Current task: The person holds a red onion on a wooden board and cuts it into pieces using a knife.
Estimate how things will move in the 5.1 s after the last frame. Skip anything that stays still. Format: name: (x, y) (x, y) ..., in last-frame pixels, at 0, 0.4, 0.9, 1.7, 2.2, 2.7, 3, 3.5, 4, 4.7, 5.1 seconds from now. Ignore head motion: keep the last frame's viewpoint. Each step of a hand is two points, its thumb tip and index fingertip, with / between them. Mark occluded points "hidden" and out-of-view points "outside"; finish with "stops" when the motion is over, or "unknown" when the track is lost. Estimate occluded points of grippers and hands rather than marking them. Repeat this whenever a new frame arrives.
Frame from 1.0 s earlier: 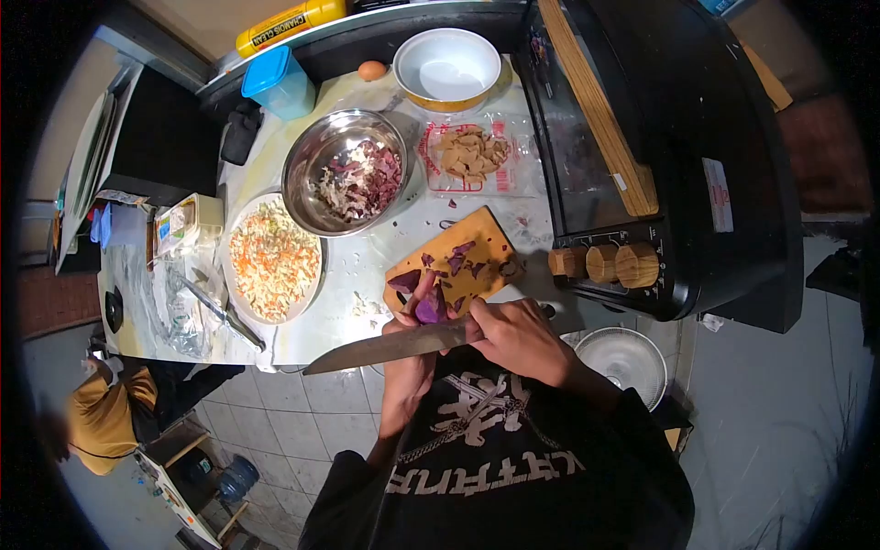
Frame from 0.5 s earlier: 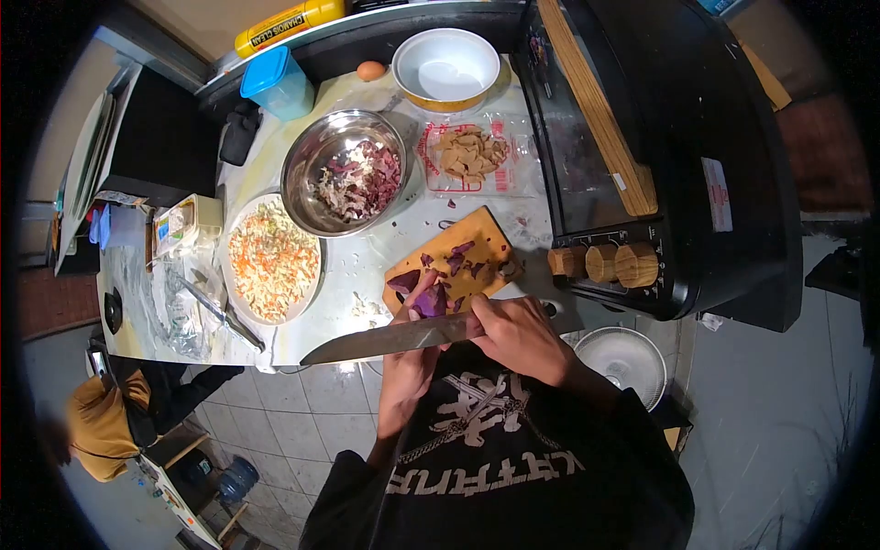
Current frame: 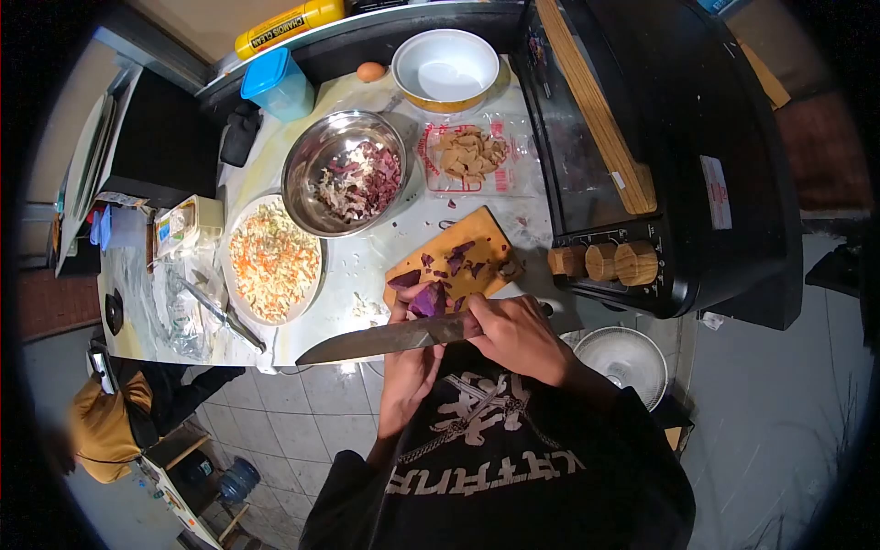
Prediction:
large kitchen knife: (413, 334) (409, 326) (408, 326) (413, 338) (423, 302) (415, 336) (413, 335) (421, 294) (413, 335) (408, 328) (415, 314)
red onion piece: (430, 301) (430, 297) (434, 298) (435, 307) (436, 323) (437, 304) (436, 305) (432, 318) (432, 307) (435, 302) (430, 329)
left hand: (434, 321)/(421, 282) (433, 324)/(426, 292) (445, 326)/(434, 301) (446, 336)/(425, 296) (450, 337)/(440, 306) (447, 333)/(428, 294) (446, 334)/(432, 299) (439, 328)/(436, 309) (444, 330)/(425, 296) (443, 330)/(429, 304) (442, 326)/(441, 314)
right hand: (466, 329)/(476, 311) (465, 316)/(480, 309) (468, 318)/(478, 306) (472, 323)/(480, 308) (483, 298)/(493, 288) (473, 321)/(481, 307) (471, 318)/(479, 305) (475, 299)/(485, 289) (467, 319)/(472, 302) (469, 315)/(476, 305) (469, 310)/(482, 297)

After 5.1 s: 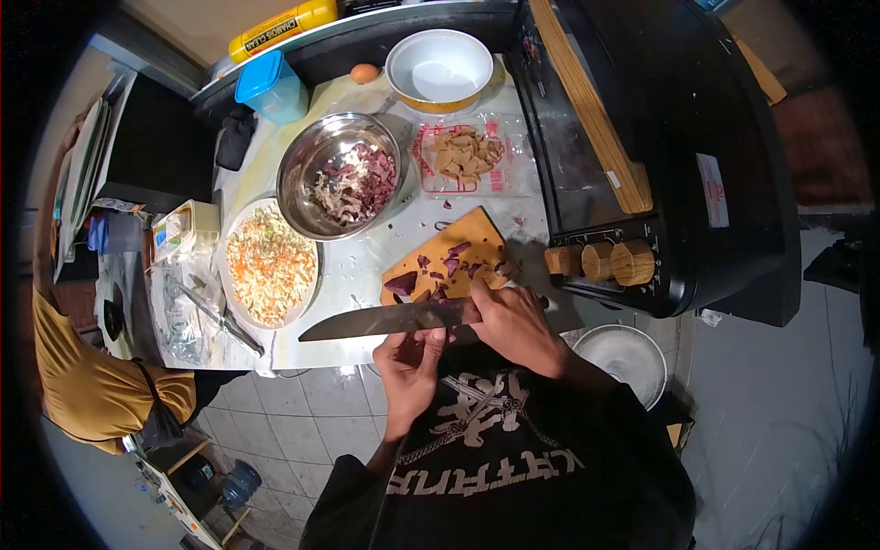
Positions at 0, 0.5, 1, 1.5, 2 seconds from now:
large kitchen knife: (415, 316) (410, 335) (403, 337) (410, 316) (404, 336)
red onion piece: (430, 331) (436, 306) (433, 309) (430, 331) (433, 307)

